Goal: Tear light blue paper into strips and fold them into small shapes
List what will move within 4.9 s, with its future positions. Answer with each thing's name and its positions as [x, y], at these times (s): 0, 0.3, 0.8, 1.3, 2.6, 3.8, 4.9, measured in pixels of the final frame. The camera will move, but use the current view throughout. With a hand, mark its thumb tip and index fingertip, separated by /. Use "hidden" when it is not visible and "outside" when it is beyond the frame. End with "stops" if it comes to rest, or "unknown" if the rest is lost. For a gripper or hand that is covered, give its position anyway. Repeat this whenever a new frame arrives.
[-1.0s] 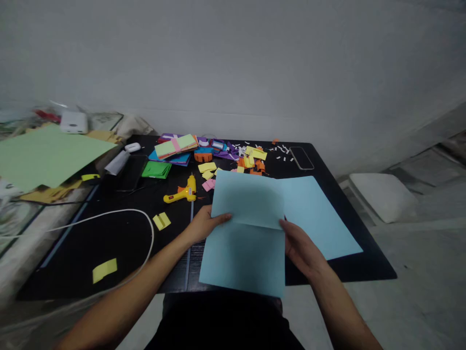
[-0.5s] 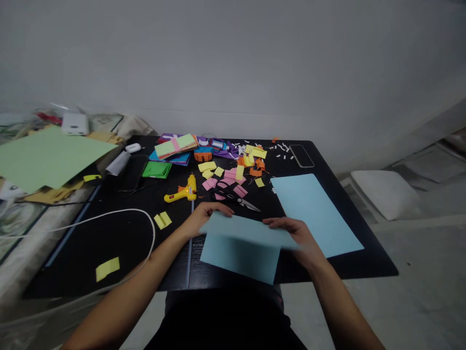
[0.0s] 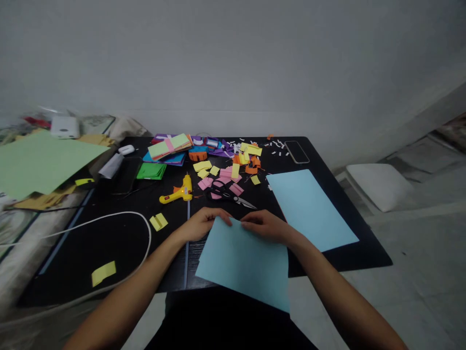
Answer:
light blue paper sheet: [246, 261] [244, 258] [234, 257] [235, 255] [230, 258] [237, 259] [242, 260]
left hand: [225, 222]/[230, 226] [224, 230]/[230, 219] [211, 227]/[208, 235] [204, 226]/[201, 235] [203, 233]/[208, 224] [217, 230]/[211, 225] [201, 238]/[207, 243]
right hand: [241, 225]/[238, 227] [236, 229]/[235, 233] [258, 228]/[259, 235] [255, 226]/[252, 225] [252, 294]/[240, 272] [284, 208]/[250, 203] [249, 203]/[250, 199]

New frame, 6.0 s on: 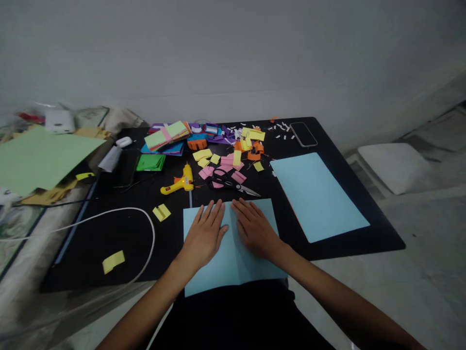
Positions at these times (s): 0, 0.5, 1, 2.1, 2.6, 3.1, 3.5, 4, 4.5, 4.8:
light blue paper sheet: [230, 246] [229, 245] [229, 246] [213, 255] [213, 255] [213, 252] [208, 249] [214, 253] [210, 255] [211, 257]
light blue paper half sheet: hidden hidden hidden [261, 240] [262, 240] [269, 234] [278, 228] stops
left hand: [227, 226]/[227, 205] [226, 226]/[227, 205] [226, 226]/[227, 205] [223, 226]/[224, 206] [223, 226]/[223, 206] [216, 226]/[215, 210] [193, 220]/[181, 210] [198, 227]/[209, 219] [219, 222]/[220, 218] [223, 225]/[222, 221]
right hand: [239, 223]/[228, 206] [237, 222]/[229, 204] [238, 223]/[229, 204] [243, 220]/[235, 202] [244, 220]/[235, 202] [255, 216]/[239, 207] [232, 222]/[228, 206] [231, 210]/[234, 207] [233, 216]/[228, 211] [229, 223]/[227, 214]

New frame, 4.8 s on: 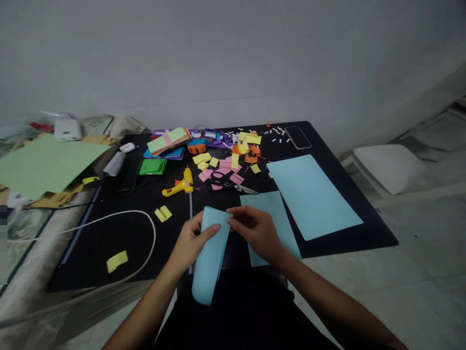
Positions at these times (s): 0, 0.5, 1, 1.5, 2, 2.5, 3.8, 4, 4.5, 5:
light blue paper sheet: [210, 254] [209, 258] [209, 258] [208, 260] [208, 260] [210, 260] [215, 257] [212, 261] [234, 232] [237, 245]
left hand: [221, 223]/[221, 220] [225, 223]/[220, 224] [229, 224]/[222, 225] [229, 227]/[221, 228] [229, 228]/[221, 230] [230, 223]/[222, 226] [213, 214]/[214, 220] [218, 217]/[217, 223] [213, 230]/[209, 236] [225, 218]/[223, 218]
right hand: [227, 222]/[225, 213] [228, 227]/[226, 216] [229, 228]/[228, 220] [228, 231]/[227, 223] [228, 231]/[228, 224] [226, 223]/[229, 227] [235, 214]/[237, 220] [234, 219]/[237, 222] [256, 198]/[257, 204] [225, 232]/[231, 234]

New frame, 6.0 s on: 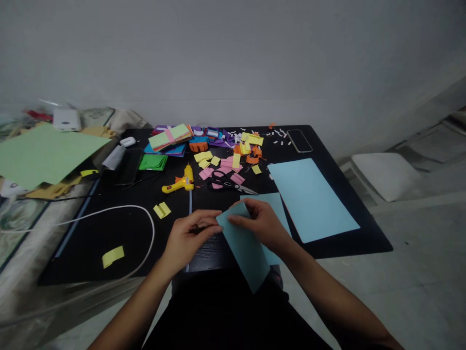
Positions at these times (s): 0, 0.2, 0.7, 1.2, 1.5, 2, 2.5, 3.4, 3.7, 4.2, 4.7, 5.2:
light blue paper sheet: [245, 246] [245, 247] [249, 246] [250, 247] [249, 245] [248, 243] [243, 241] [233, 228] [234, 223] stops
left hand: [221, 227]/[221, 214] [220, 227]/[220, 216] [221, 229]/[220, 218] [222, 228]/[221, 218] [216, 215]/[217, 209] [219, 220]/[219, 226] [215, 220]/[215, 226] [206, 212]/[204, 218] [204, 213]/[204, 208] [221, 236]/[229, 229] [222, 236]/[230, 228] [210, 232]/[208, 217]
right hand: [227, 218]/[229, 213] [227, 220]/[228, 213] [227, 222]/[230, 216] [227, 221]/[230, 216] [228, 220]/[231, 215] [233, 208]/[235, 214] [232, 202]/[237, 218] [254, 217]/[259, 224] [256, 212]/[252, 205] [242, 232]/[235, 235] [253, 228]/[250, 215] [254, 229]/[253, 224]

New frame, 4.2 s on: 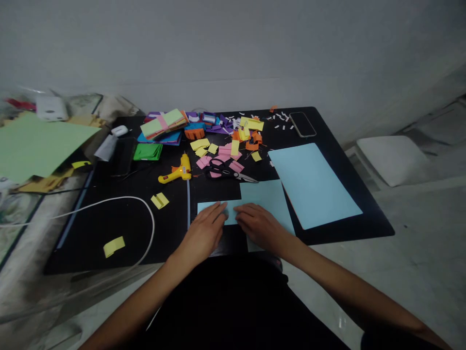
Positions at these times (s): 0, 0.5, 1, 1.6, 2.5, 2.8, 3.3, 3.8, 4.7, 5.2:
light blue paper sheet: [232, 212] [235, 212] [233, 212] [215, 213] [234, 212] [237, 211] [236, 212] [228, 215] stops
left hand: [220, 224]/[229, 218] [222, 224]/[230, 216] [209, 221]/[207, 206] [210, 222]/[208, 208] [219, 221]/[222, 204] [233, 229]/[235, 203] [210, 218]/[213, 199] [201, 208]/[203, 205] [207, 208]/[202, 209] [205, 209]/[186, 201]
right hand: [241, 220]/[235, 223] [253, 216]/[250, 203] [254, 217]/[253, 212] [220, 216]/[217, 211] [256, 210]/[253, 205] [258, 204]/[254, 202] [261, 200]/[260, 197] [254, 219]/[250, 206] [256, 200]/[255, 205] [262, 214]/[260, 203]

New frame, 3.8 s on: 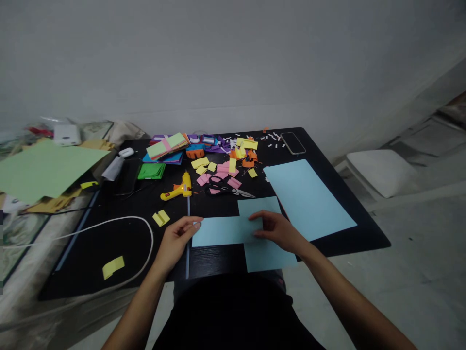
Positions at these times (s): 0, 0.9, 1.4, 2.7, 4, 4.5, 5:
light blue paper sheet: [228, 230] [229, 229] [230, 230] [232, 231] [237, 245] [238, 236] [235, 235]
left hand: [202, 224]/[203, 221] [207, 224]/[203, 225] [205, 224]/[187, 217] [215, 238]/[220, 238] [232, 233]/[236, 230] [212, 228]/[211, 235] [218, 225]/[223, 218]
right hand: [253, 234]/[248, 221] [254, 215]/[253, 220] [259, 228]/[258, 217] [239, 235]/[237, 219] [250, 231]/[250, 238] [266, 221]/[264, 227] [259, 222]/[257, 225]

